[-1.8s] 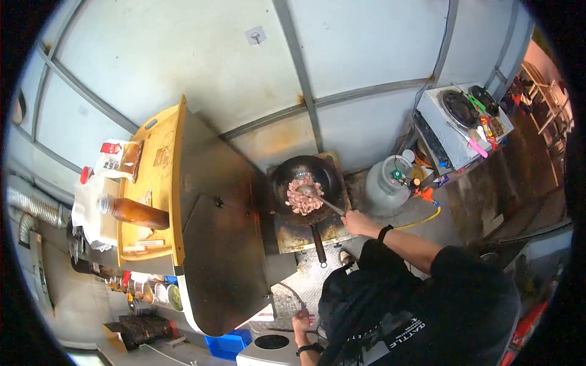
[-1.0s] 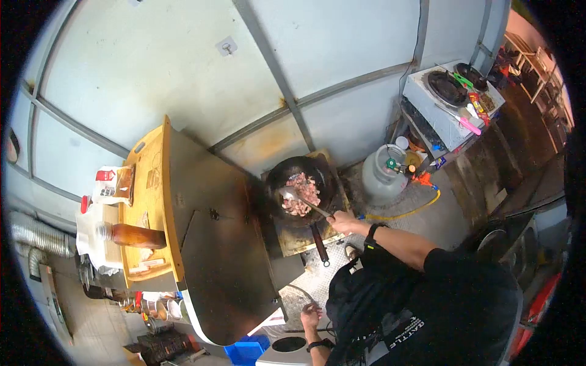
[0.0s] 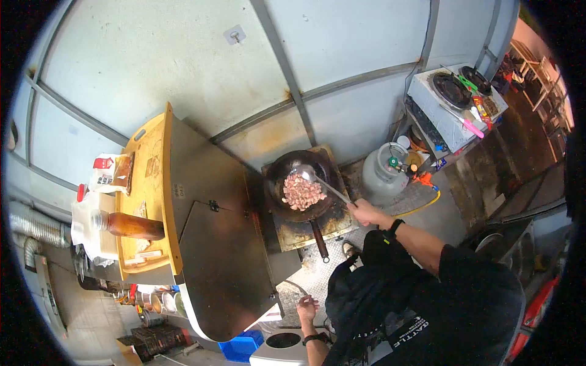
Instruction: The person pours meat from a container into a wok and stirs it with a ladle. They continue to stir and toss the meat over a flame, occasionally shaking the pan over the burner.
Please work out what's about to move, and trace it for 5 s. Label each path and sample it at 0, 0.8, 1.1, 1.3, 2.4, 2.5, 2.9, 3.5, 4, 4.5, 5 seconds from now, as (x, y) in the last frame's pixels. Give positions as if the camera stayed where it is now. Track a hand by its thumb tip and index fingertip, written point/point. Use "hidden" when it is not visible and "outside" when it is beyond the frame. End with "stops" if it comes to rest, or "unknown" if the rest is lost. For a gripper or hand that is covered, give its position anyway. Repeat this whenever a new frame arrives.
black wok with long handle: (300, 186) (300, 186) (300, 186) (300, 186) (305, 184) (306, 185) (308, 190) (304, 198) (307, 186) (305, 192) (301, 188)
long metal ladle: (327, 187) (326, 199) (334, 202) (331, 207) (317, 202) (325, 212) (330, 189) (333, 192) (337, 183) (328, 188) (335, 185)
left hand: (311, 298)/(311, 296) (312, 295)/(312, 292) (315, 296)/(316, 295) (313, 293)/(314, 291) (326, 230)/(327, 236) (328, 231)/(326, 237) (330, 236)/(327, 240) (331, 263)/(329, 268) (333, 253)/(331, 259) (331, 251)/(330, 256) (331, 235)/(331, 239)
right hand: (349, 206)/(358, 217) (358, 216)/(360, 215) (364, 217)/(364, 215) (362, 225)/(363, 223) (345, 220)/(347, 219) (352, 226)/(353, 225) (349, 213)/(354, 213) (363, 204)/(368, 204) (368, 195)/(375, 194) (356, 199)/(365, 199) (356, 202)/(367, 207)

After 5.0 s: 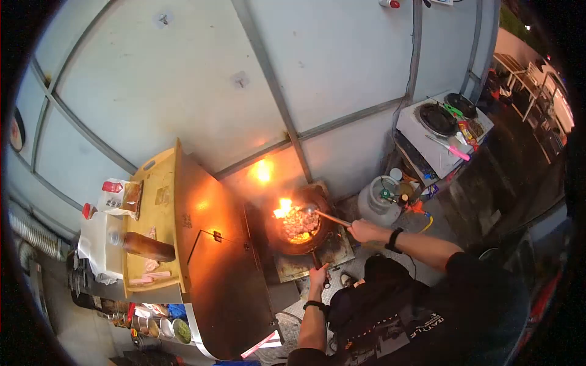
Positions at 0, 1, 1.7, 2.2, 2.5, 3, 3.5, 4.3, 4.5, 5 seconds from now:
long metal ladle: (330, 217) (314, 227) (310, 230) (310, 224) (321, 227) (325, 233) (320, 230) (325, 215) (316, 222) (314, 242)
left hand: (327, 264)/(328, 267) (297, 327)/(297, 326) (302, 324)/(303, 322) (304, 324)/(306, 323) (306, 277)/(313, 279) (324, 262)/(321, 266) (321, 257)/(319, 264) (317, 262)/(322, 269) (306, 286)/(309, 288) (301, 303)/(304, 302)
right hand: (349, 231)/(360, 235) (333, 245)/(341, 247) (325, 245)/(335, 250) (328, 240)/(334, 242) (342, 239)/(348, 238) (347, 243)/(355, 241) (347, 233)/(356, 233) (340, 237)/(348, 238) (328, 232)/(338, 239) (345, 252)/(347, 248)

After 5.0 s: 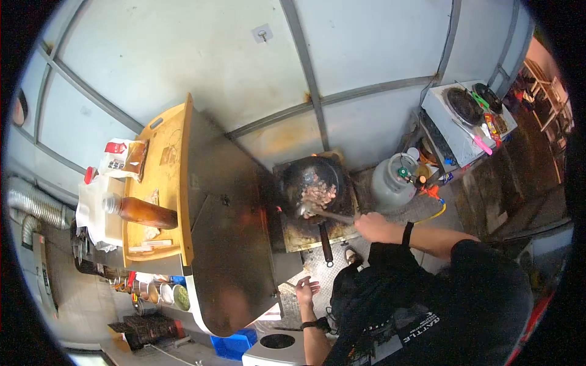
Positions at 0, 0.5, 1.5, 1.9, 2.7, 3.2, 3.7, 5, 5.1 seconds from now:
black wok with long handle: (312, 189) (312, 189) (312, 194) (307, 183) (315, 203) (310, 190) stops
long metal ladle: (330, 215) (322, 197) (334, 197) (335, 199) (339, 199) (344, 202) (332, 184) (334, 184) (333, 190)
left hand: (306, 278)/(310, 277) (311, 270)/(313, 269) (336, 255)/(332, 260) (329, 237)/(325, 243) (338, 267)/(336, 271) (333, 245)/(333, 249) (309, 289)/(311, 288) (301, 290)/(304, 288) (301, 288)/(304, 287)
right hand: (361, 229)/(363, 225) (346, 214)/(349, 211) (360, 210)/(370, 213) (362, 204)/(374, 204) (367, 208)/(377, 208) (367, 211)/(377, 208) (343, 206)/(352, 215) stops

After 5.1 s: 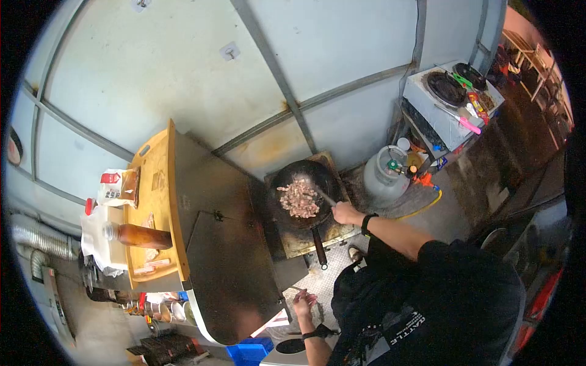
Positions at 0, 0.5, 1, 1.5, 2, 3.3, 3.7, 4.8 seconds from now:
long metal ladle: (321, 193) (312, 209) (323, 209) (332, 213) (333, 206) (313, 203) (324, 210) (331, 206)
left hand: (303, 292)/(306, 290) (305, 286)/(308, 285) (329, 242)/(331, 248) (324, 239)/(324, 246) (329, 248)/(326, 256) (329, 238)/(331, 242) (327, 237)/(323, 242) (327, 239)/(322, 247)
right hand: (330, 210)/(340, 213) (341, 220)/(343, 218) (350, 222)/(355, 223) (356, 214)/(366, 212) (361, 213)/(371, 212) (336, 213)/(344, 212) (352, 218)/(360, 216) (358, 211)/(369, 211)

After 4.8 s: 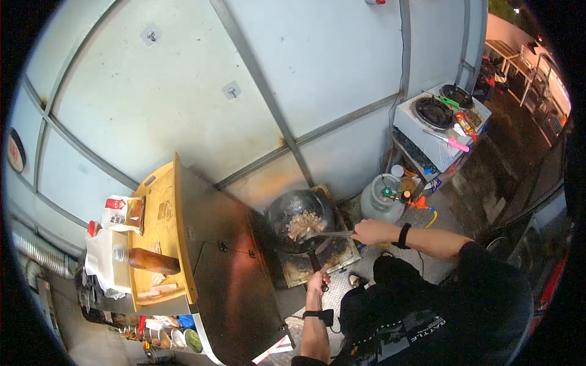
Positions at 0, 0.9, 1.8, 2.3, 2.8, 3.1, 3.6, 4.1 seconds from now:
long metal ladle: (329, 234) (320, 229) (326, 227) (323, 220) (311, 215) (315, 237) (320, 224) (318, 234)
left hand: (326, 265)/(323, 273) (313, 316)/(317, 315) (312, 321)/(315, 320) (316, 328)/(318, 326) (324, 333)/(326, 331) (325, 327)/(327, 327) (316, 317)/(317, 316) (320, 320)/(323, 318)
right hand: (355, 237)/(365, 236) (334, 237)/(344, 246) (350, 236)/(350, 235) (336, 236)/(346, 241) (324, 233)/(332, 241) (341, 248)/(349, 250) (334, 242)/(344, 249) (339, 242)/(346, 241)

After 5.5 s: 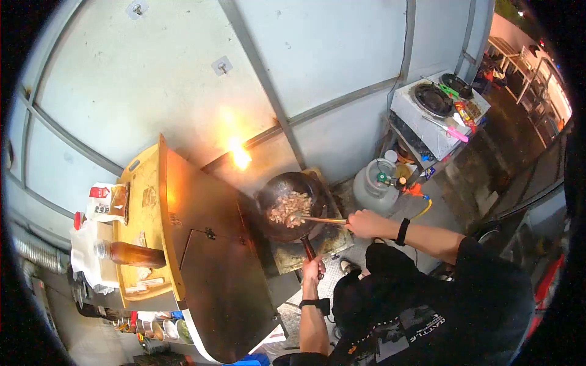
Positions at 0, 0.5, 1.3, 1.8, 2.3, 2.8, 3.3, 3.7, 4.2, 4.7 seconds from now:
long metal ladle: (320, 220) (315, 218) (306, 224) (299, 226) (301, 210) (308, 215) (308, 222) (306, 216) (307, 235) (307, 228)
left hand: (321, 255)/(318, 261) (311, 257)/(322, 262) (303, 291)/(306, 291) (318, 257)/(322, 263) (307, 313)/(310, 310) (351, 344)/(348, 344) (363, 326)/(360, 324) (337, 329)/(337, 327) (342, 329)/(346, 328) (325, 318)/(327, 317)
right hand: (348, 227)/(357, 225) (332, 227)/(343, 234) (332, 234)/(340, 234) (326, 230)/(333, 226) (325, 219)/(334, 219) (342, 220)/(352, 218) (346, 227)/(352, 224) (329, 223)/(338, 221) (337, 233)/(344, 229) (333, 234)/(342, 231)

